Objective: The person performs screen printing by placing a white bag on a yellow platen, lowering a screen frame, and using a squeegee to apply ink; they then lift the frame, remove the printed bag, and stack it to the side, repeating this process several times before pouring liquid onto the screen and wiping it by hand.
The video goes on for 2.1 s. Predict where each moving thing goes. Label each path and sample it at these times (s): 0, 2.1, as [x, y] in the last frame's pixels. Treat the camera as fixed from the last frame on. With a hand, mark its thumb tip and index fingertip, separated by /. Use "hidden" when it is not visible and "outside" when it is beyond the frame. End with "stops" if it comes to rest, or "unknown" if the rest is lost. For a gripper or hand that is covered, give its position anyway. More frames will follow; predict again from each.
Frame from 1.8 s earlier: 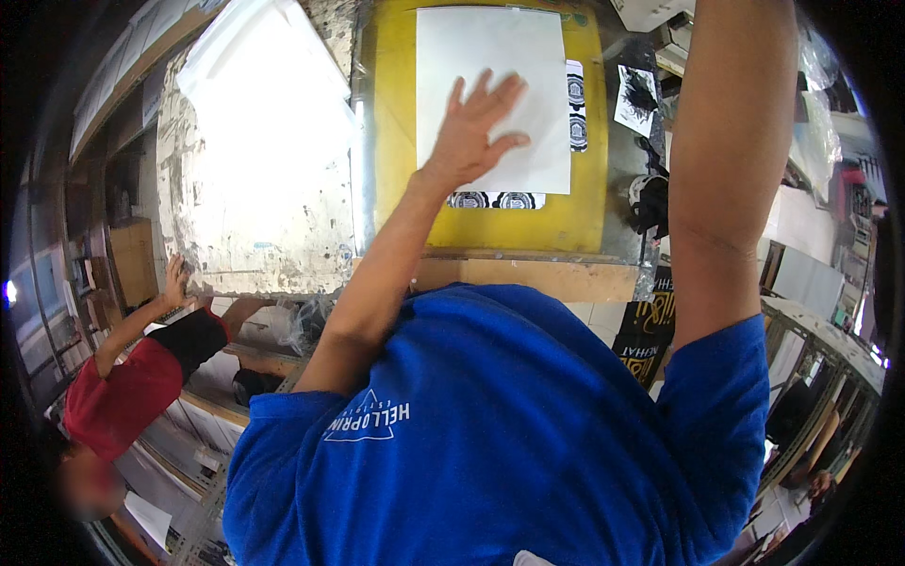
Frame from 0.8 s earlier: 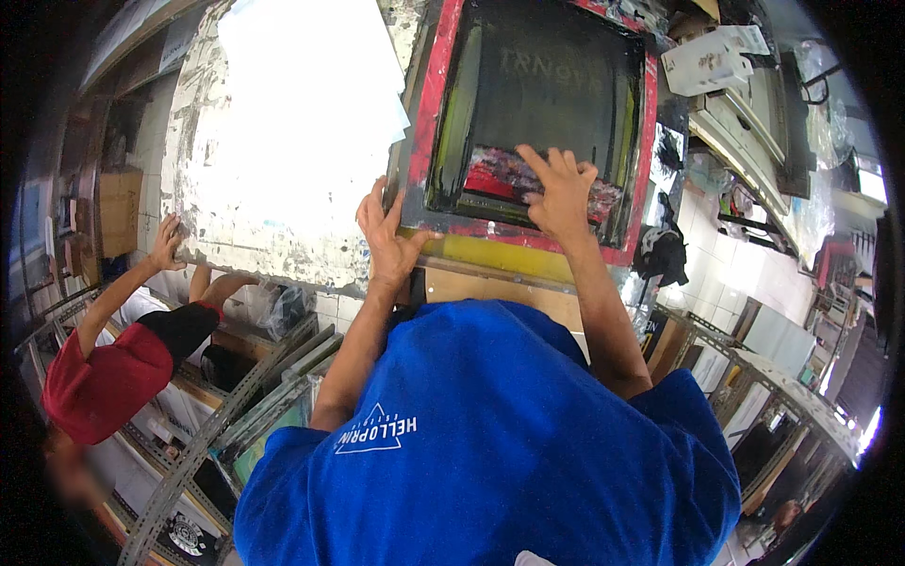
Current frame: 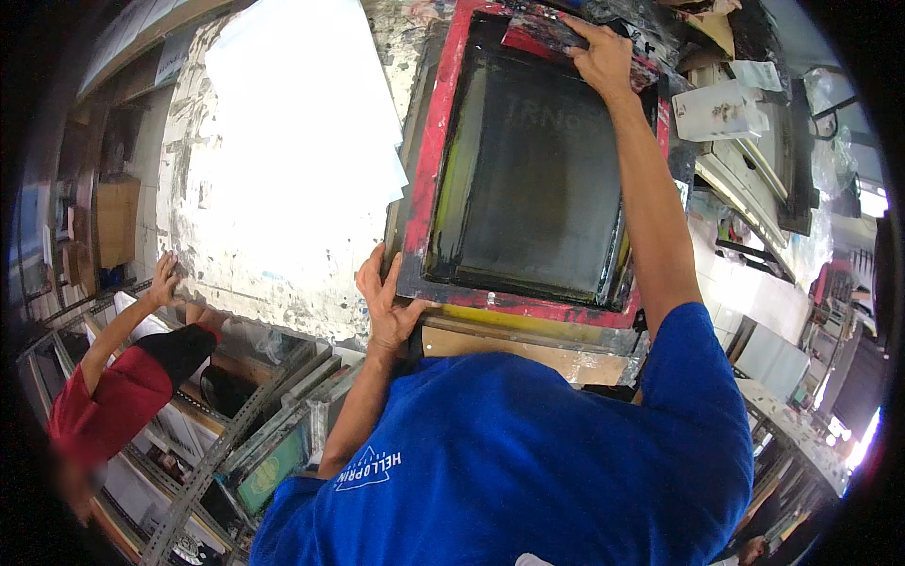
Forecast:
red screen printing frame: [537, 167] [696, 89]
left hand: [435, 299]/[401, 255] [362, 76]/[357, 69]

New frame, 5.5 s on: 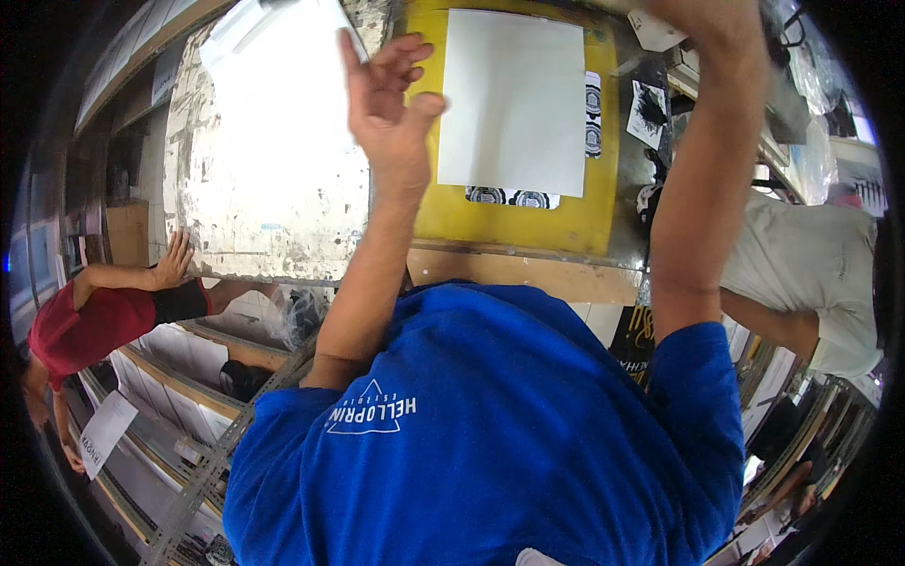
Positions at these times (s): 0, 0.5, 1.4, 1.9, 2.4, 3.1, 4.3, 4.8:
red screen printing frame: hidden [500, 94] [498, 87] [505, 88] [501, 78] [571, 1] outside [545, 49]
red ink-stained squeegee: hidden [512, 173] outside outside outside stops
white plastic bag: [513, 103] [513, 103] [513, 103] [513, 103] [513, 103] [513, 103] [340, 137] [282, 150]
left hand: [449, 104]/[362, 41] [426, 219]/[384, 174] [429, 232]/[388, 187] [430, 237]/[385, 192] [418, 207]/[361, 169] [438, 159]/[412, 152] [254, 165]/[236, 155] [274, 178]/[237, 170]
right hand: outside [505, 180]/[489, 133] [504, 9]/outside outside [558, 111]/[537, 25] [652, 61]/outside [670, 69]/outside [627, 140]/[606, 72]

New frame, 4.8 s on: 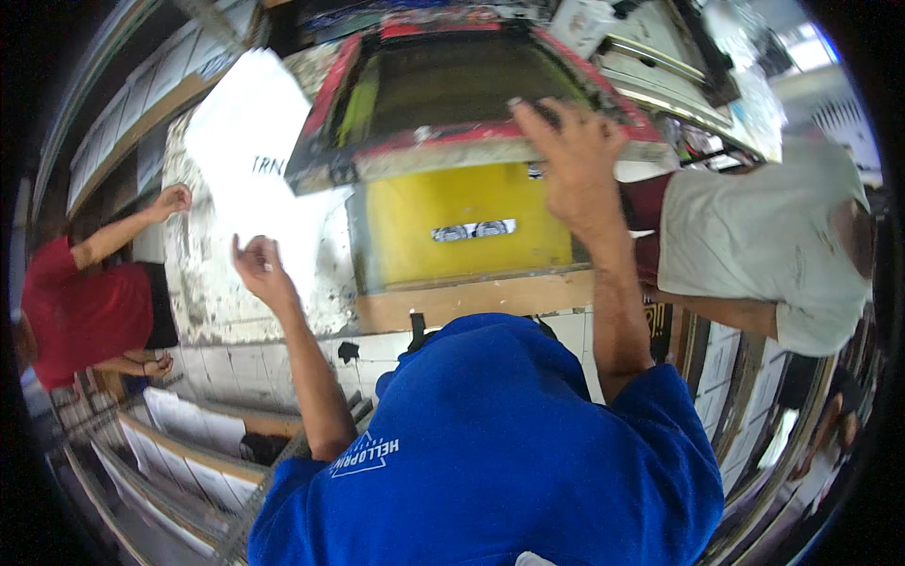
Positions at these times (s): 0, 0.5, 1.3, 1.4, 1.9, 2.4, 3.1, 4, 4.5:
red screen printing frame: [467, 99] [459, 127] [456, 141] stops
white plastic bag: [276, 212] [233, 180] stops
white plastic bottle: [581, 23] [581, 23] [581, 23] [581, 23] [581, 23] [581, 23] [581, 23] [552, 82] [553, 79]
left hand: [269, 241]/[236, 235] [380, 249]/[341, 231] [401, 263]/[347, 251] [403, 264]/[348, 253] stops
right hand: [551, 156]/[517, 105] [522, 221]/[514, 183] [520, 106]/[515, 90] [501, 127]/[497, 103] [415, 127]/[419, 102] [397, 118]/[413, 96] [484, 119]/[490, 116] [559, 97]/[531, 68] [558, 95]/[538, 67]

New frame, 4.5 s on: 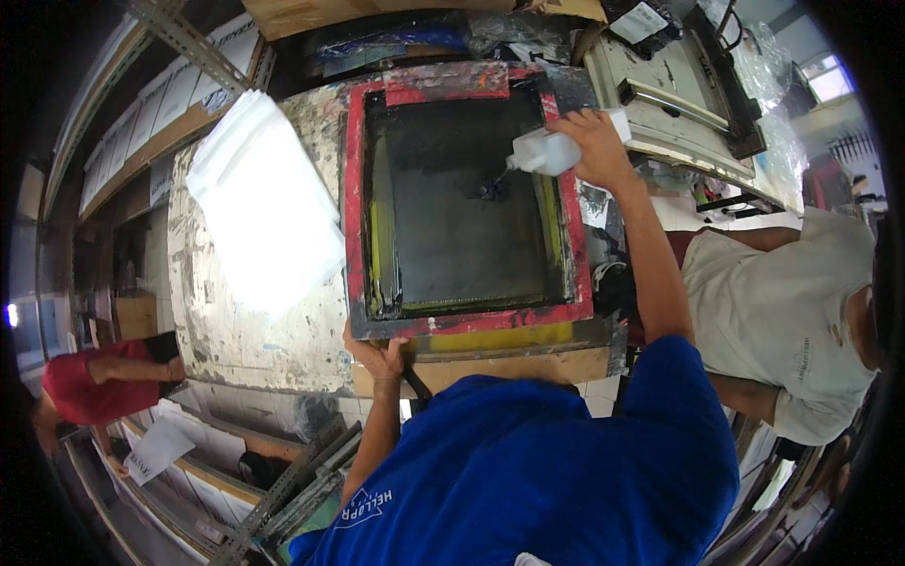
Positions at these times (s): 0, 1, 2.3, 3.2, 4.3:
white plastic bottle: [566, 146] [589, 73] stops
left hand: [406, 334]/[352, 316] [408, 331]/[353, 314] [402, 318]/[355, 303] [406, 299]/[349, 287] [410, 311]/[355, 299]
right hand: [572, 158]/[551, 126] [485, 218]/[483, 182] [476, 191]/[500, 172] [455, 269]/[475, 244] [484, 228]/[506, 206]

